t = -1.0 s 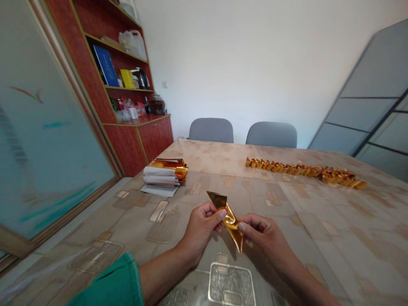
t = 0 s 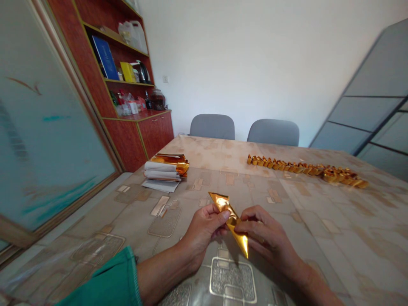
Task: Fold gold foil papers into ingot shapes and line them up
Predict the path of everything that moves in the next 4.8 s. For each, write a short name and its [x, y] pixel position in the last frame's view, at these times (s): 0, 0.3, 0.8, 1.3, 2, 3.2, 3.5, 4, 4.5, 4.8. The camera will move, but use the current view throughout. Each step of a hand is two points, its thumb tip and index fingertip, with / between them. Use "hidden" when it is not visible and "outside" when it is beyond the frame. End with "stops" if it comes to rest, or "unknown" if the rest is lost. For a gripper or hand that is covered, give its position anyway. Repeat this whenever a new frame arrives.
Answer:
folded gold foil paper: [232, 221] [232, 221] [232, 221] [232, 221] [230, 220] [231, 213] stops
left hand: [235, 213]/[230, 214] [234, 214]/[229, 215] [232, 213]/[228, 215] [233, 214]/[229, 215] [233, 213]/[227, 214] [239, 217]/[237, 219] [242, 220]/[240, 225] [242, 220]/[240, 223] [238, 219]/[236, 220] [239, 220]/[235, 216]
right hand: [241, 236]/[232, 232] [243, 235]/[232, 232] [240, 241]/[230, 231] [236, 246]/[224, 235] [239, 238]/[231, 231] [238, 220]/[241, 229] [236, 224]/[236, 231] [235, 221]/[240, 231] [234, 223]/[238, 222] [230, 224]/[239, 229]

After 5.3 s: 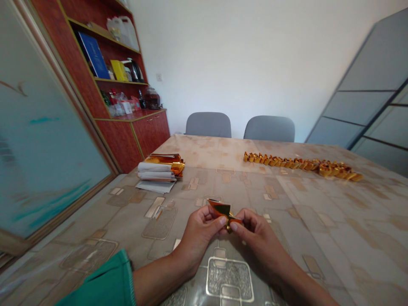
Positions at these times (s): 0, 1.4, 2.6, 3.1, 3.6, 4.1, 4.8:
folded gold foil paper: [225, 213] [235, 227] [226, 224] [227, 218] [228, 217] [231, 217] [232, 220]
left hand: [231, 217]/[227, 212] [232, 225]/[232, 224] [229, 216]/[218, 219] [230, 214]/[219, 219] [232, 217]/[221, 220] [234, 221]/[225, 224] [235, 222]/[223, 224]
right hand: [231, 222]/[235, 231] [234, 224]/[237, 229] [228, 242]/[221, 239] [229, 231]/[226, 235] [229, 224]/[230, 234] [231, 223]/[235, 233] [232, 228]/[241, 226]

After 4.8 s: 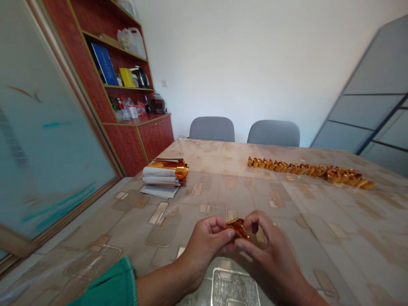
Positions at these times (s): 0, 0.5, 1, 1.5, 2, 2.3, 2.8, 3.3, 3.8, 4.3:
folded gold foil paper: [238, 229] [236, 223] [235, 226] [234, 228] [235, 227] [233, 229] [234, 233] [235, 232] [238, 220] [237, 222]
left hand: [241, 231]/[228, 233] [239, 229]/[229, 230] [243, 233]/[230, 233] [240, 233]/[226, 234] [243, 235]/[230, 233] [242, 232]/[228, 234] [245, 238]/[228, 239] [244, 236]/[228, 236] [235, 220]/[227, 221] [237, 220]/[229, 226]
right hand: [238, 237]/[246, 235] [239, 228]/[238, 235] [237, 228]/[242, 237] [238, 235]/[242, 237] [240, 231]/[243, 238] [239, 238]/[242, 236] [241, 237]/[247, 246] [237, 235]/[241, 245] [240, 222]/[245, 231] [239, 226]/[245, 234]

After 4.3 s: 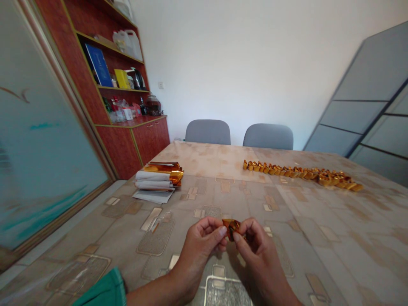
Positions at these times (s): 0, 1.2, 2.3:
folded gold foil paper: [231, 228] [239, 251] [236, 250]
left hand: [231, 226]/[223, 232] [232, 245]/[232, 244] [228, 242]/[229, 230]
right hand: [233, 232]/[239, 240] [242, 235]/[243, 257] [243, 239]/[244, 256]

